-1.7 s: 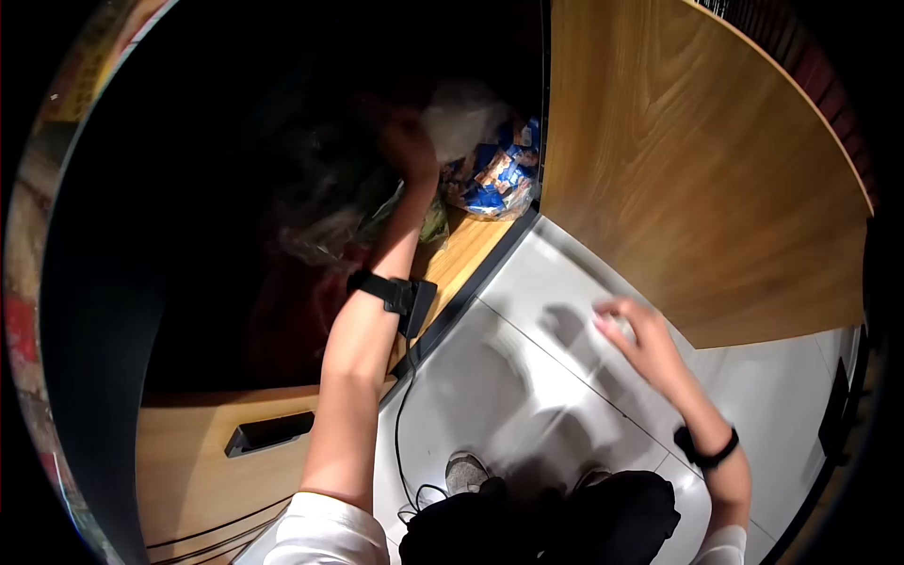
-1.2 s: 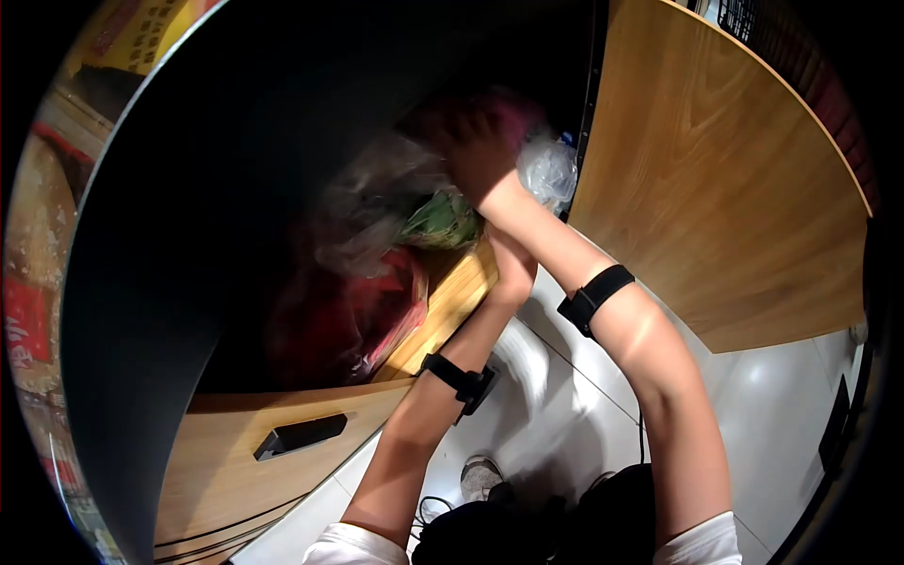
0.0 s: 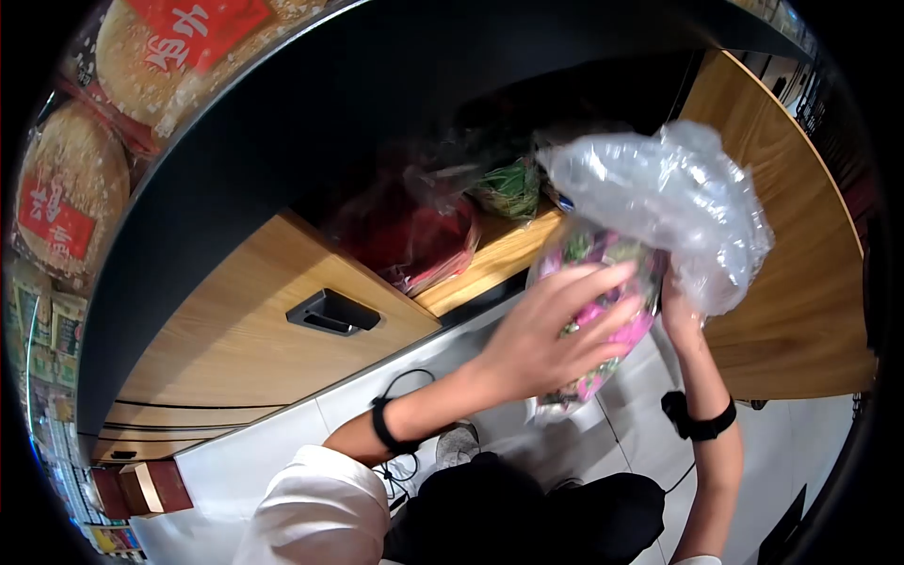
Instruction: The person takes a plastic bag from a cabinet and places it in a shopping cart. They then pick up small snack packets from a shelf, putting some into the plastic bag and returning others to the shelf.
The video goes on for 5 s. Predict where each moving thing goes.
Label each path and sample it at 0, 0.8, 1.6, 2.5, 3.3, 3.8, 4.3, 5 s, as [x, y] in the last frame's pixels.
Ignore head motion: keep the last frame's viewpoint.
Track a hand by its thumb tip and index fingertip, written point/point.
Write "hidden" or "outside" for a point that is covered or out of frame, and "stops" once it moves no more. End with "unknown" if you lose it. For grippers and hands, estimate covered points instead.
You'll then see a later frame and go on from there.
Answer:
clear plastic bag of pink snack packets: [621, 268] [631, 373] [642, 396] [636, 383] [632, 382] [629, 387] [627, 388] [636, 393]
left wooden cabinet door: [268, 325] [268, 325] [268, 325] [268, 325] [305, 504] [303, 519] [304, 525] [302, 516]
left hand: [616, 338]/[631, 300] [346, 345]/[325, 336] [498, 158]/[464, 126] [496, 301]/[495, 276] [442, 509]/[439, 491] [434, 526]/[428, 518] [435, 526]/[428, 518] [436, 514]/[433, 502]
right hand: [656, 256]/[655, 241] [664, 367]/[662, 366] [665, 399]/[664, 395] [655, 395]/[659, 385] [648, 391]/[647, 371] [651, 388]/[656, 367] [644, 391]/[644, 376] [648, 408]/[646, 389]

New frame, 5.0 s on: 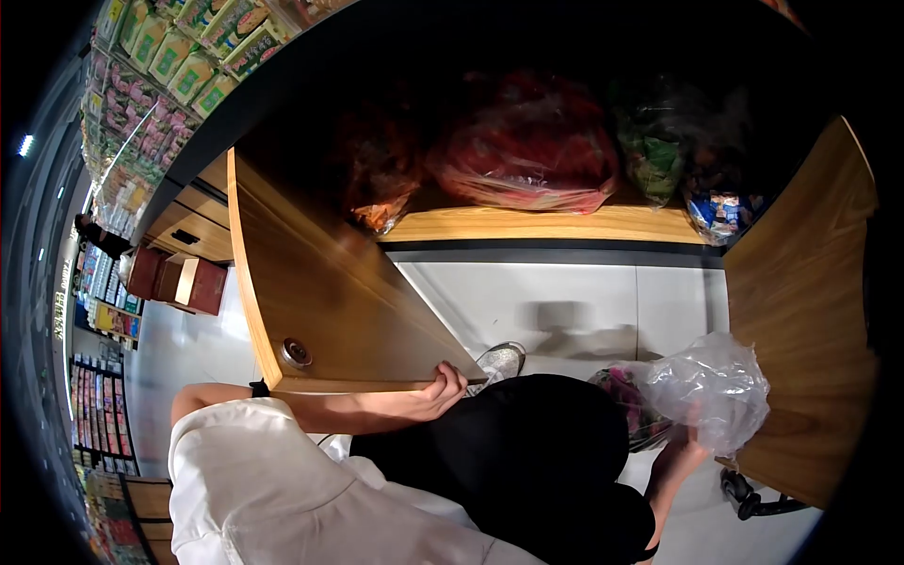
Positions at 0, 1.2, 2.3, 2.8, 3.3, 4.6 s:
left wooden cabinet door: [328, 299] [416, 143] [396, 174] stops
right wooden cabinet door: [805, 318] [805, 318] [823, 325] [749, 237] [681, 165] [681, 165]
left hand: [441, 384]/[449, 367] [542, 199]/[552, 190] unknown
right hand: [679, 423]/[689, 400] [698, 417]/[703, 407] unknown

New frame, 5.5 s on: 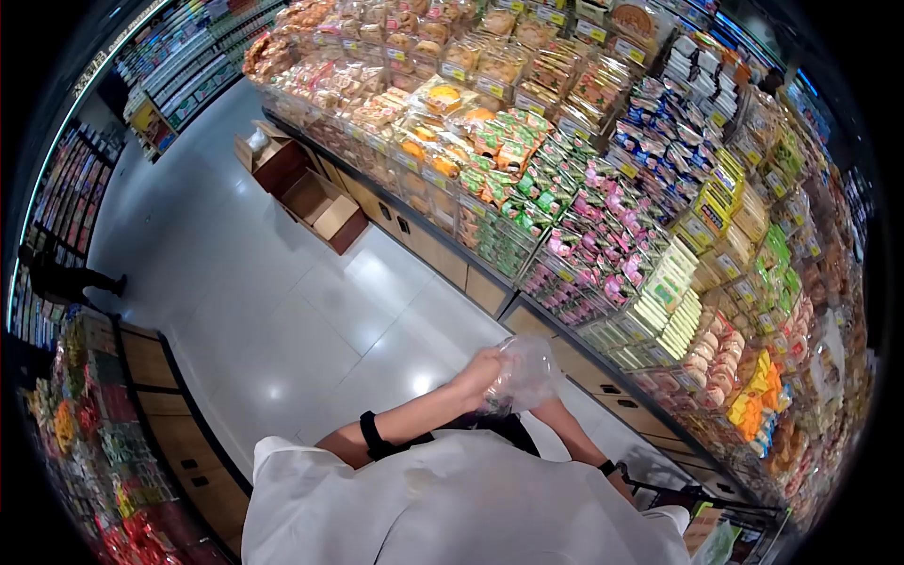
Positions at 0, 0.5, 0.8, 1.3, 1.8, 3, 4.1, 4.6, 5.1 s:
clear plastic bag of pink snack packets: [517, 379] [588, 425] [618, 455] [647, 485] [643, 491] [571, 424] [572, 437] [610, 521] [551, 494]
black shopping cart with green corners: [713, 525] [713, 525] [713, 525] [719, 543] [704, 542] [639, 524] [589, 507] [581, 504] [582, 515]
left hand: [512, 364]/[522, 362] [577, 415]/[576, 420] [610, 443]/[604, 451] [646, 462]/[642, 470] [646, 469]/[641, 475] [563, 395]/[560, 400] [577, 362]/[648, 329] [687, 488]/[691, 492] [594, 459]/[594, 467]
right hand: [510, 389]/[512, 363] [661, 507]/[671, 513] [670, 536]/[685, 547] [676, 530]/[682, 535] [673, 524]/[676, 529] [609, 471]/[608, 478] [515, 416]/[515, 422] [487, 415]/[497, 424] [521, 480]/[522, 481]

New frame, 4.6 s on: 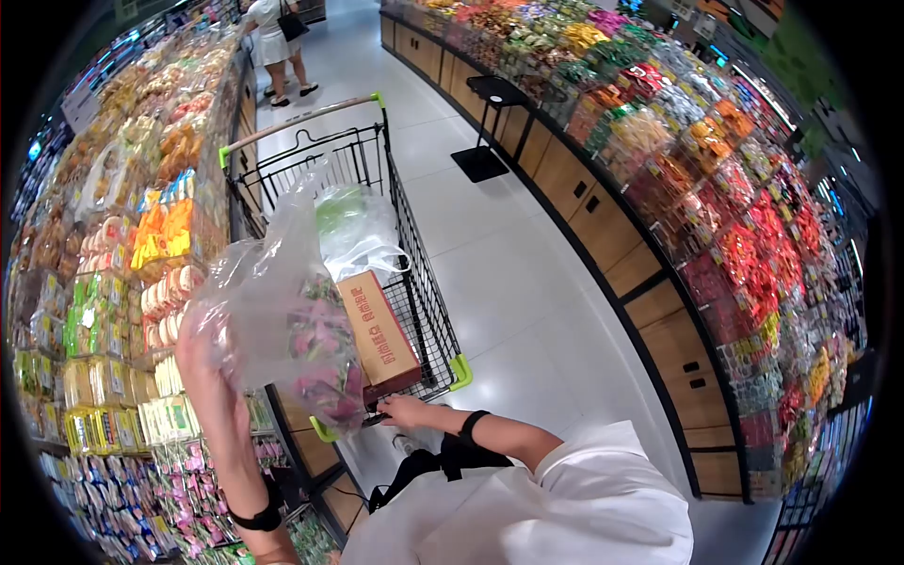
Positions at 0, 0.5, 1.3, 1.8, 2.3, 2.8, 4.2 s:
clear plastic bag of pink snack packets: [290, 332] [351, 341] [370, 335] [378, 337] [343, 340] [353, 334] [344, 311]
left hand: [204, 324]/[206, 305] [296, 357]/[301, 344] [315, 340]/[316, 342] [328, 341]/[330, 347] [309, 334]/[309, 348] [373, 355]/[367, 362] [323, 271]/[316, 262]
right hand: [383, 424]/[377, 409] [371, 371]/[373, 364] [331, 347]/[335, 347] [349, 366]/[347, 354] [368, 341]/[374, 341] [382, 310]/[378, 315] [386, 275]/[394, 270]

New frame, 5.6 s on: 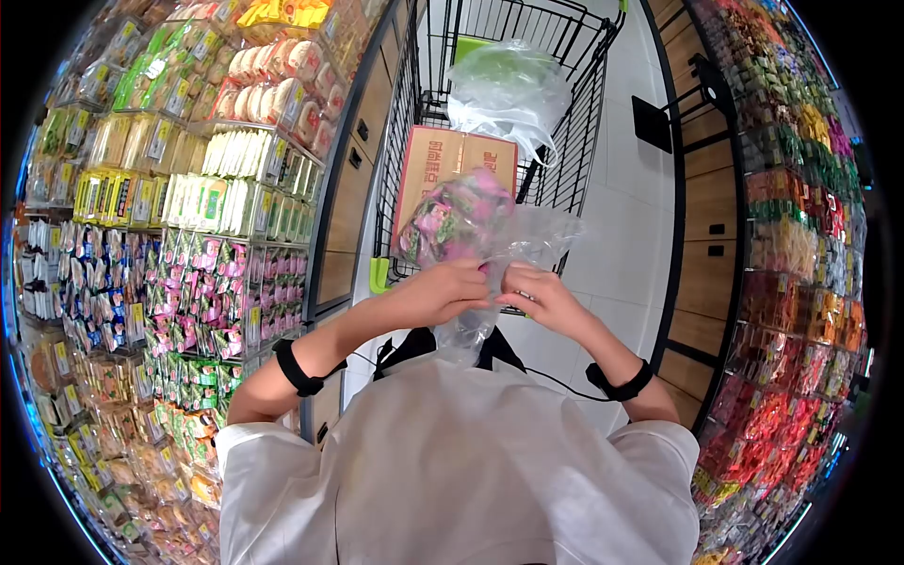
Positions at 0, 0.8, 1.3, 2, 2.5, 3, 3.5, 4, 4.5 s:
clear plastic bag of pink snack packets: [469, 240] [470, 233] [465, 238] [477, 246] [465, 220] [462, 206] [484, 189] [474, 198] [477, 202]
left hand: [483, 310]/[475, 300] [468, 286]/[467, 268] [485, 322]/[478, 312] [437, 286]/[428, 280] [435, 189]/[453, 154] [435, 192]/[474, 164] [456, 249]/[487, 215] [455, 231]/[463, 190] [460, 242]/[478, 206]
right hand: [498, 302]/[515, 295] [531, 272]/[531, 268] [502, 308]/[510, 301] [559, 291]/[565, 275] [526, 165]/[521, 150] [526, 200]/[529, 177] [510, 258]/[506, 242] [523, 231]/[544, 193] [528, 254]/[530, 232]

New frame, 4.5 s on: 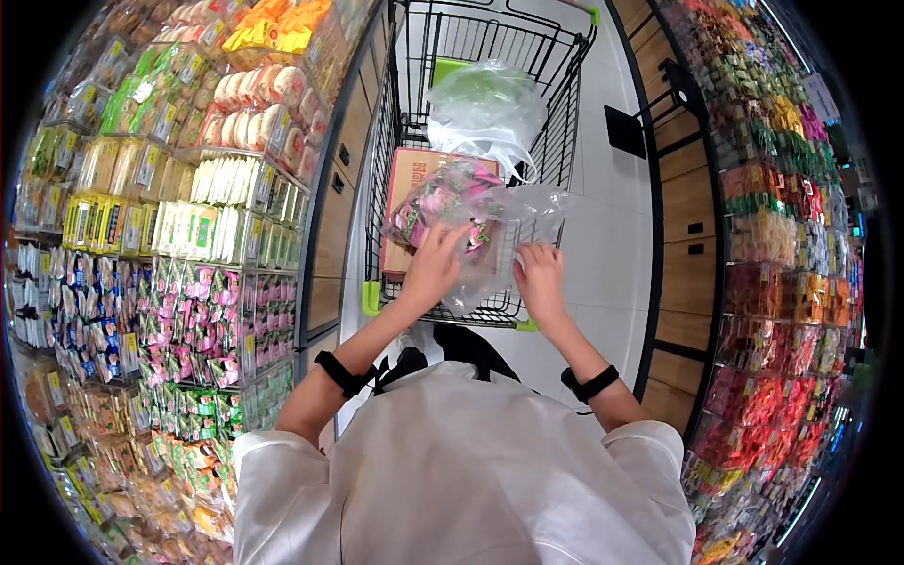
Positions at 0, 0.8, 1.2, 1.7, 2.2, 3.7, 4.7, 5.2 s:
pink and green snack packets: hidden hidden [475, 246] [501, 298] [472, 315] [517, 316] [346, 347] [385, 318]
left hand: [452, 261]/[468, 226] [439, 271]/[449, 236] [445, 268]/[454, 236] [488, 295]/[485, 290] [476, 322]/[477, 307] [498, 329]/[508, 313] [339, 340]/[351, 338] [381, 309]/[398, 306]
right hand: [516, 269]/[517, 247] [466, 266]/[468, 248] [476, 257]/[480, 244] [503, 311]/[502, 303] [481, 332]/[481, 318] [557, 324]/[550, 323] [446, 217]/[441, 210] [509, 262]/[514, 264]

